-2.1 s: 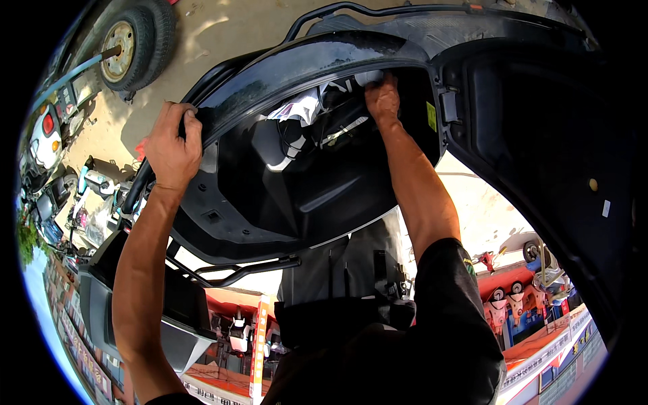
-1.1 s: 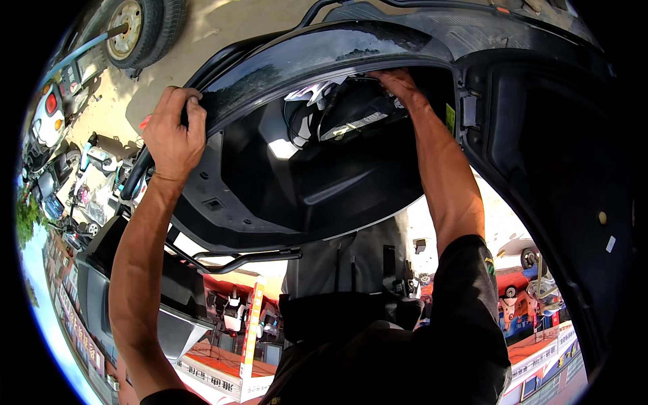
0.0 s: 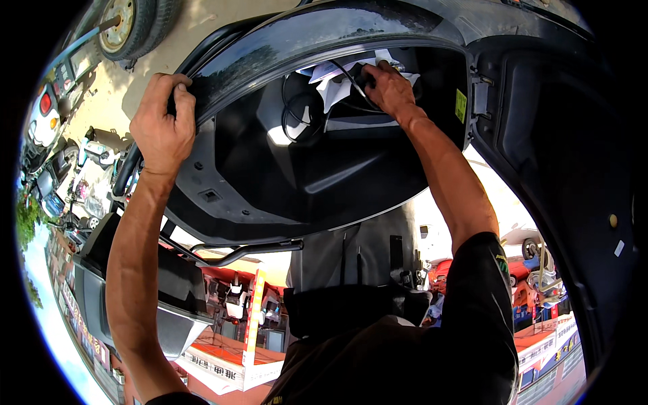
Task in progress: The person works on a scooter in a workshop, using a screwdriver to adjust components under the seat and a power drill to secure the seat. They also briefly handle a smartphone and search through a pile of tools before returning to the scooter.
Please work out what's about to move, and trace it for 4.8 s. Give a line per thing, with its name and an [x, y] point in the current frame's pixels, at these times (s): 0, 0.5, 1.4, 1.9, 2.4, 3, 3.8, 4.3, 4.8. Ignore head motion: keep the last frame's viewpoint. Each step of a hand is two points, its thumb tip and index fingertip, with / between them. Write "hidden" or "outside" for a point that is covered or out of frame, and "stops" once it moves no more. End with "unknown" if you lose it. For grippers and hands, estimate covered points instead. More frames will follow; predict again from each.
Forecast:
black battery charger with cable: [356, 91] [362, 88] [361, 104] [383, 92] [360, 84] [360, 94] stops
white folded papers: [334, 81] [328, 77] [333, 64] stops
small metal bolt: hidden hidden hidden hidden hidden hidden [358, 250] [364, 241] [376, 242]
left hand: [182, 84]/[185, 83] [181, 86]/[183, 85] [180, 85]/[180, 75] [380, 128]/[397, 117] [397, 107]/[400, 100] [413, 112]/[414, 108] [363, 246]/[363, 241] [366, 240]/[369, 240] [361, 229]/[364, 228]
right hand: [368, 87]/[366, 70] [380, 65]/[394, 54] [414, 85]/[408, 77] [427, 154]/[425, 145] [429, 152]/[429, 145] [427, 156]/[428, 147] [364, 256]/[378, 243] [380, 232]/[389, 221] [391, 167]/[407, 156]

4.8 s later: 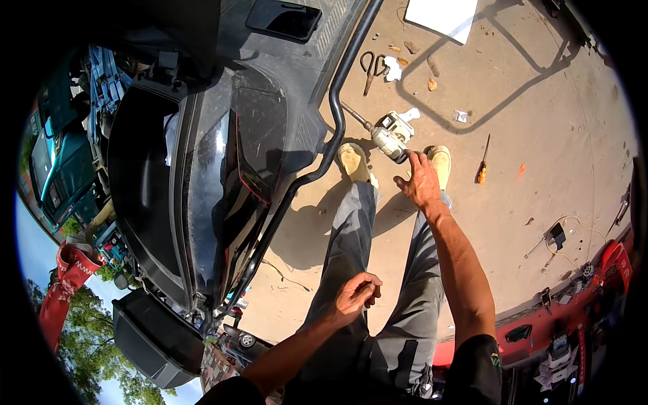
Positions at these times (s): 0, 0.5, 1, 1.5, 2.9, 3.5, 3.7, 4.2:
cordless power drill with socket bit: [391, 138] [390, 135] [415, 305] outside [147, 327] [144, 320] [142, 293] [154, 259]
small metal bolt: [319, 301] [337, 299] [358, 296] hidden [176, 304] [184, 291] [192, 281] hidden
left hand: [372, 286]/[379, 284] [359, 275]/[365, 274] [355, 301]/[363, 301] [193, 378]/outside [177, 309]/[171, 293] [185, 299]/[181, 282] [188, 282]/[187, 275] [193, 270]/[201, 255]
right hand: [399, 180]/[407, 152] [391, 155]/[396, 131] [421, 322]/[433, 285] outside [184, 348]/[175, 312] [145, 333]/[141, 313] [147, 316]/[145, 298] [157, 292]/[158, 272]

